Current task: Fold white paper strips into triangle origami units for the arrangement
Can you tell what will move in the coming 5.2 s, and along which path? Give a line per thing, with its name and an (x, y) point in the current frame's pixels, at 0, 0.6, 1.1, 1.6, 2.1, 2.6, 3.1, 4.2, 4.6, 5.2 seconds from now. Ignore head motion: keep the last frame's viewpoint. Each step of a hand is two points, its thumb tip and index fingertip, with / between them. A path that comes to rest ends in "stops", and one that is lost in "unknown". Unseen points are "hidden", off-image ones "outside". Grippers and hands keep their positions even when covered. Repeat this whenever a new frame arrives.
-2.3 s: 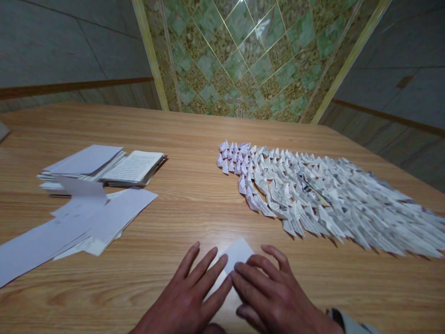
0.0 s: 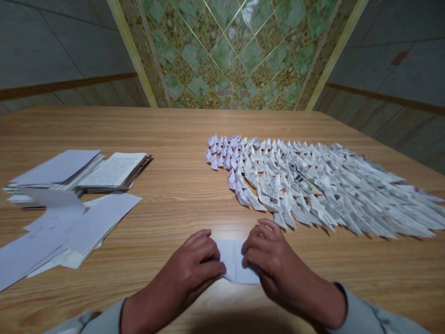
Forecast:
small folded white paper: (236, 262) (233, 255) (232, 253) (230, 250) (229, 247) (227, 246) (223, 246) (225, 253) stops
left hand: (222, 266)/(226, 275) (226, 265)/(219, 272) (227, 261)/(217, 262) (227, 256)/(212, 254) (226, 282)/(231, 272) (227, 268)/(220, 272) (219, 258)/(215, 268) (211, 315)/(223, 274) (211, 302)/(223, 275) (215, 307)/(226, 273)
right hand: (253, 256)/(243, 269) (235, 281)/(241, 278) (237, 271)/(242, 275) (233, 275)/(239, 276) (232, 275)/(236, 277) (228, 274)/(236, 272) (225, 259)/(230, 268) (236, 271)/(238, 274) (226, 253)/(232, 253) (227, 242)/(234, 246)

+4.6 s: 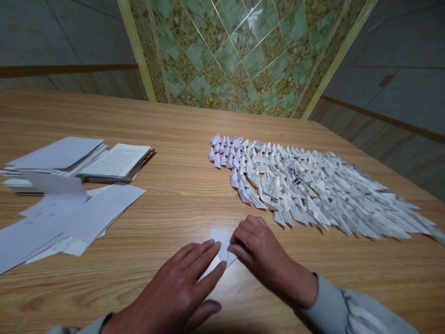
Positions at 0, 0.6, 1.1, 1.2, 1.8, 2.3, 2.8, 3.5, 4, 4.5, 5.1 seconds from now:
small folded white paper: (225, 247) (226, 246) (229, 245) (229, 246) (225, 236) (226, 238) (224, 241) (226, 245) (227, 247) (227, 250) (232, 256)
left hand: (212, 293)/(225, 267) (215, 298)/(228, 265) (216, 294)/(229, 266) (217, 292)/(230, 266) (232, 293)/(240, 261) (232, 291)/(237, 263) (233, 295)/(234, 266) (235, 291)/(240, 271) (235, 288)/(240, 272) (236, 289)/(240, 274) (230, 251)/(233, 246)
right hand: (228, 247)/(234, 247) (229, 237)/(236, 241) (240, 273)/(235, 252) (241, 270)/(238, 249) (236, 232)/(235, 235) (233, 241)/(233, 230) (229, 245)/(229, 237) (235, 248)/(233, 238) (234, 246)/(232, 243) (234, 246)/(234, 247) (235, 251)/(239, 251)

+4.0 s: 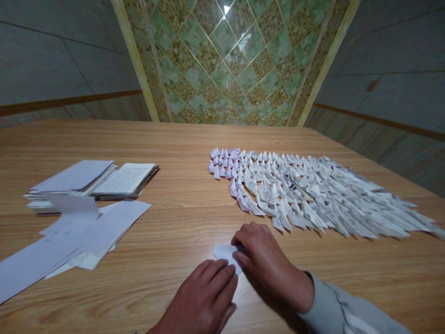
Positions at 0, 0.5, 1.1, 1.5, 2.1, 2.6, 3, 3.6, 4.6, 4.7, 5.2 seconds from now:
small folded white paper: (228, 255) (229, 258) (233, 264) (235, 261) (230, 259) (230, 259) (232, 263) (230, 267) (230, 253) (230, 254) (229, 257)
left hand: (237, 295)/(241, 279) (238, 295)/(242, 280) (231, 258)/(234, 254) (231, 263)/(232, 260) (220, 261)/(225, 257) (204, 257)/(217, 249) (222, 259)/(222, 256) (225, 261)/(232, 250) (220, 258)/(218, 268) (220, 258)/(218, 267) (217, 260)/(213, 263)
right hand: (235, 255)/(233, 251) (235, 254)/(235, 255) (236, 259)/(240, 259) (242, 260)/(243, 265) (238, 273)/(237, 270) (242, 264)/(246, 273) (238, 264)/(237, 256) (233, 255)/(236, 257) (238, 261)/(243, 268) (241, 261)/(246, 268) (244, 259)/(248, 263)

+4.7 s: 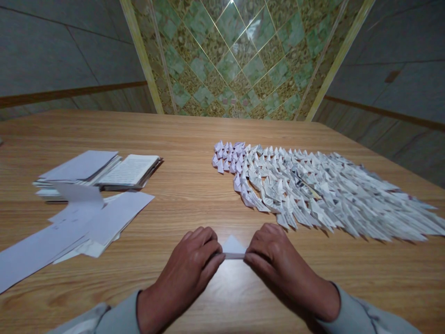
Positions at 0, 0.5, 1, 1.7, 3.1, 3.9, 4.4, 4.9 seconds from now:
small folded white paper: (233, 249) (232, 251) (231, 252) (230, 251) (232, 248) (234, 262) (236, 254) (233, 252)
left hand: (223, 252)/(220, 261) (219, 254)/(215, 256) (225, 259)/(220, 253) (221, 248)/(215, 254) (228, 246)/(229, 253) (227, 250)/(229, 261) (234, 258)/(242, 256) (235, 264)/(238, 257)
right hand: (243, 256)/(249, 263) (247, 254)/(251, 259) (243, 260)/(243, 257) (238, 258)/(244, 263) (236, 247)/(239, 254) (236, 257)/(239, 255) (239, 248)/(237, 251) (233, 249)/(235, 254)

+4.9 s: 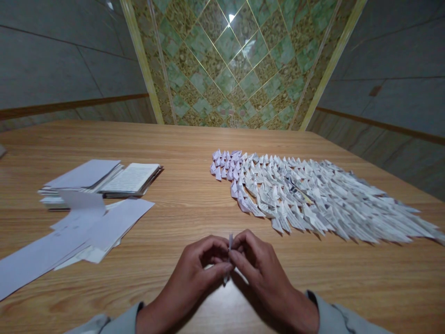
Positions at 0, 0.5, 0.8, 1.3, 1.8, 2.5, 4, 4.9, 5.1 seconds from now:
small folded white paper: (229, 255) (230, 252) (230, 245) (234, 252) (232, 247) (217, 252) (230, 256) (232, 255) (233, 251)
left hand: (231, 266)/(234, 259) (231, 255)/(232, 252) (227, 256)/(230, 235) (225, 258)/(236, 234) (224, 253)/(230, 231) (215, 248)/(215, 249) (227, 247)/(228, 254) (231, 245)/(227, 251) (232, 249)/(224, 255)
right hand: (230, 252)/(231, 257) (235, 251)/(233, 248) (234, 250)/(229, 252) (233, 251)/(230, 245) (232, 250)/(225, 243) (236, 250)/(227, 240) (234, 237)/(237, 248) (229, 238)/(233, 249) (233, 234)/(234, 245)

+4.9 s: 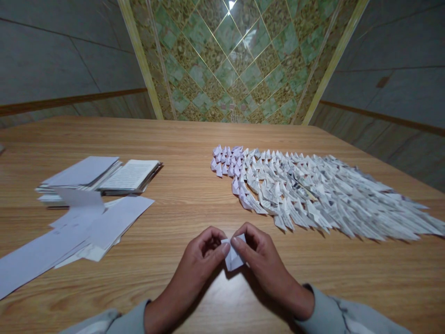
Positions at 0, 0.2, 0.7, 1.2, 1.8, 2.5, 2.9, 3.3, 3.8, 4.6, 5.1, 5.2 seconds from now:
small folded white paper: (234, 254) (235, 250) (232, 235) (231, 238) (236, 251) (228, 252) (232, 249) (230, 248) (233, 258) (235, 244) (236, 260) (236, 261)
left hand: (233, 243)/(228, 249) (234, 248)/(225, 253) (235, 243)/(229, 243) (229, 241)/(225, 249) (232, 252)/(230, 260) (227, 253)/(229, 252) (228, 254)/(229, 257) (223, 247)/(227, 255) (228, 248)/(227, 260) (229, 250)/(229, 261) (235, 268)/(233, 264) (237, 274)/(233, 268)
right hand: (230, 237)/(234, 248) (235, 233)/(236, 244) (229, 241)/(233, 237) (230, 240)/(237, 241) (231, 243)/(232, 250) (231, 251)/(233, 259) (230, 250)/(233, 251) (233, 248)/(237, 258) (232, 247)/(237, 257) (237, 237)/(238, 236) (240, 260)/(244, 269) (237, 264)/(243, 270)

